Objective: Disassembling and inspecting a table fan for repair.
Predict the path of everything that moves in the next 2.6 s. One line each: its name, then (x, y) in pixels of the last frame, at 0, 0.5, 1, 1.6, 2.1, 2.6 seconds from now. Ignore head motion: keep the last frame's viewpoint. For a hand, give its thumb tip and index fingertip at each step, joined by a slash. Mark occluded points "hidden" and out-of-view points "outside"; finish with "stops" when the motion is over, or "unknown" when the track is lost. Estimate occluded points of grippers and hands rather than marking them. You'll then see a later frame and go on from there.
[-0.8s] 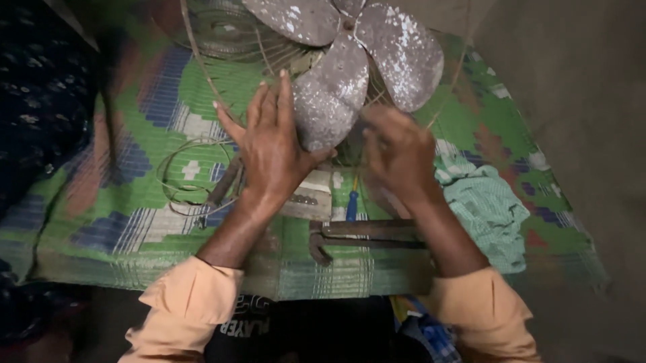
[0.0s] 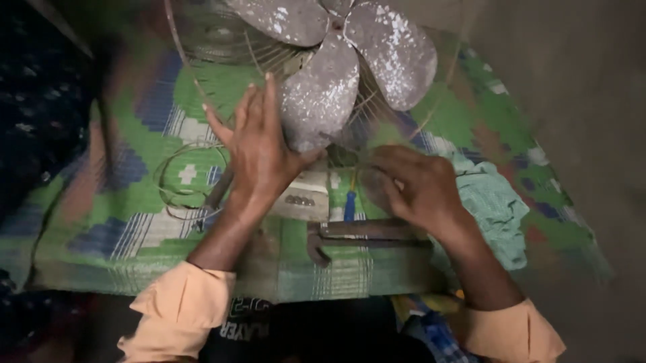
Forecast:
small dark scrubbing brush: (373, 179) (389, 167) (374, 178) (371, 154) (366, 150) (357, 136)
right hand: (392, 161)/(385, 141) (398, 151)/(389, 134) (397, 161)/(384, 147) (379, 145)/(372, 124) (361, 140)/(354, 123) (356, 132)/(356, 113)

